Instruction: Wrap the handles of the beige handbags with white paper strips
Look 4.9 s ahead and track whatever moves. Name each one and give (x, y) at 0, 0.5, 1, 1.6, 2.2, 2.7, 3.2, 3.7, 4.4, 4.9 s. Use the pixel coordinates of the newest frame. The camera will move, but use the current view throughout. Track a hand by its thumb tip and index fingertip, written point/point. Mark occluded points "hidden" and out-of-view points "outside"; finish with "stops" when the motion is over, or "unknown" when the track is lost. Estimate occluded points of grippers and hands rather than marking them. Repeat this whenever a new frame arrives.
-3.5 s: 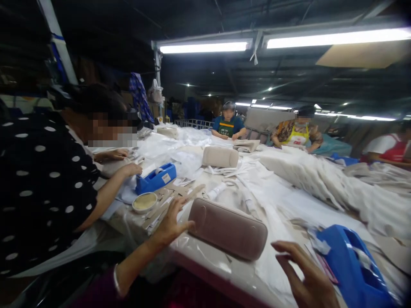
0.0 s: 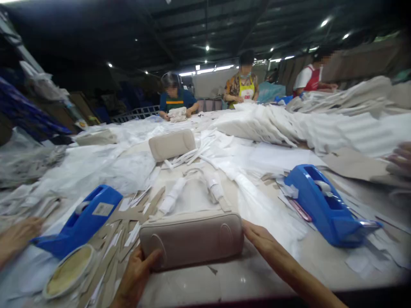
beige handbag: (191, 237) (194, 233) (200, 235) (197, 237) (198, 233) (199, 234) (196, 237) (198, 234) (201, 237) (200, 237)
left hand: (163, 249)/(162, 237) (165, 245)/(158, 232) (165, 247)/(162, 237) (151, 241)/(152, 222) (159, 224)/(158, 230) (163, 219)/(164, 224) (164, 219)/(161, 230) (166, 219)/(159, 221) (206, 223)/(199, 207) (206, 221)/(197, 209)
right hand: (244, 223)/(227, 223) (247, 229)/(233, 227) (244, 222)/(232, 220) (225, 224)/(226, 196) (217, 214)/(224, 201) (216, 212)/(223, 199) (214, 213)/(222, 196) (213, 207)/(222, 189) (215, 206)/(213, 190) (201, 183)/(191, 178)

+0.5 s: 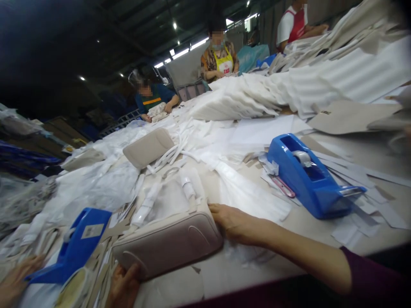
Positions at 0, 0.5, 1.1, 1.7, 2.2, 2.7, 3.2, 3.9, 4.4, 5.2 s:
beige handbag: (168, 241) (175, 242) (168, 246) (173, 240) (176, 240) (174, 243) (179, 238) (182, 241) (180, 241) (175, 237)
left hand: (141, 261)/(138, 246) (138, 264)/(141, 250) (112, 266)/(121, 241) (129, 241)/(135, 245) (136, 234)/(143, 237) (137, 234)/(140, 243) (143, 231)/(140, 233) (181, 227)/(174, 212) (179, 226)/(173, 214) (177, 228)/(173, 220)
right hand: (218, 227)/(203, 228) (213, 220)/(202, 221) (191, 228)/(195, 196) (184, 219)/(196, 201) (186, 216)/(196, 197) (183, 217)/(193, 195) (185, 209)/(195, 187) (186, 208)/(182, 191) (169, 187)/(159, 184) (152, 206)/(138, 219)

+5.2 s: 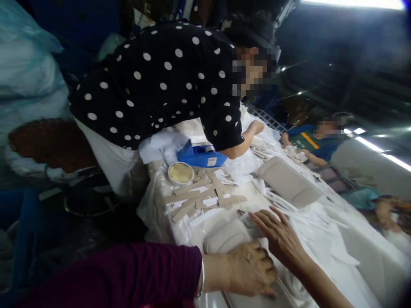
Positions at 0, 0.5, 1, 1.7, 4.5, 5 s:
beige handbag: (241, 265) (247, 272) (254, 283) (248, 288) (249, 265) (255, 286)
left hand: (279, 299)/(268, 271) (276, 295)/(268, 269) (276, 294)/(273, 268) (275, 283)/(278, 273) (250, 284)/(244, 261) (264, 286)/(269, 278)
right hand: (267, 229)/(248, 214) (266, 224)/(253, 225) (256, 214)/(241, 204) (289, 279)/(281, 258) (266, 184)/(265, 180) outside

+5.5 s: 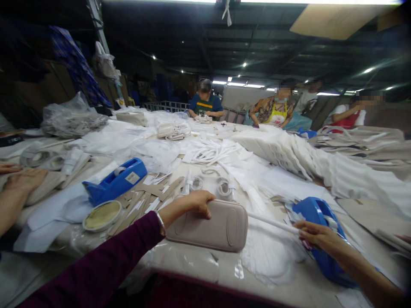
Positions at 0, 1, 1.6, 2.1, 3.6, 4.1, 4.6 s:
beige handbag: (207, 223) (208, 224) (208, 224) (205, 224) (211, 218) (216, 220) (207, 224)
left hand: (209, 219)/(212, 208) (209, 221)/(211, 208) (216, 208)/(208, 207) unknown
right hand: (294, 231)/(291, 229) (235, 210)/(239, 201) (242, 202)/(242, 194) (208, 205)/(203, 187) (177, 174)/(171, 176) unknown

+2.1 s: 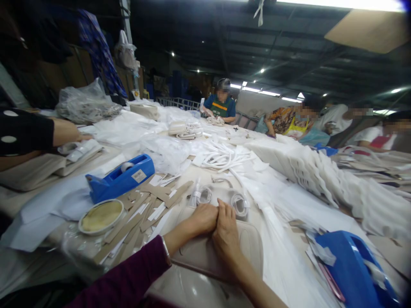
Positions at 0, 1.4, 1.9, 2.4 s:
beige handbag: (217, 246) (223, 237) (226, 238) (216, 242)
right hand: (222, 222)/(218, 199) (194, 184)/(186, 184) unknown

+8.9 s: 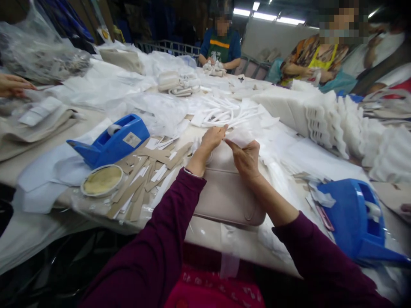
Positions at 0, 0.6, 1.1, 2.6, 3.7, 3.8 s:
beige handbag: (226, 190) (227, 196) (229, 194) (219, 199) (212, 196) (212, 196)
white paper strip: (238, 139) (220, 170) (219, 178) (220, 203) (217, 179) (218, 176)
left hand: (226, 127)/(226, 138) (228, 142)/(221, 142) (231, 143)/(223, 143) (219, 205)/(230, 192) (210, 206)/(222, 204) (207, 204)/(219, 203)
right hand: (230, 138)/(227, 139) (219, 180)/(214, 181) (219, 195)/(211, 189) (235, 279)/(218, 270) (222, 181)/(220, 186) (221, 180)/(220, 185)

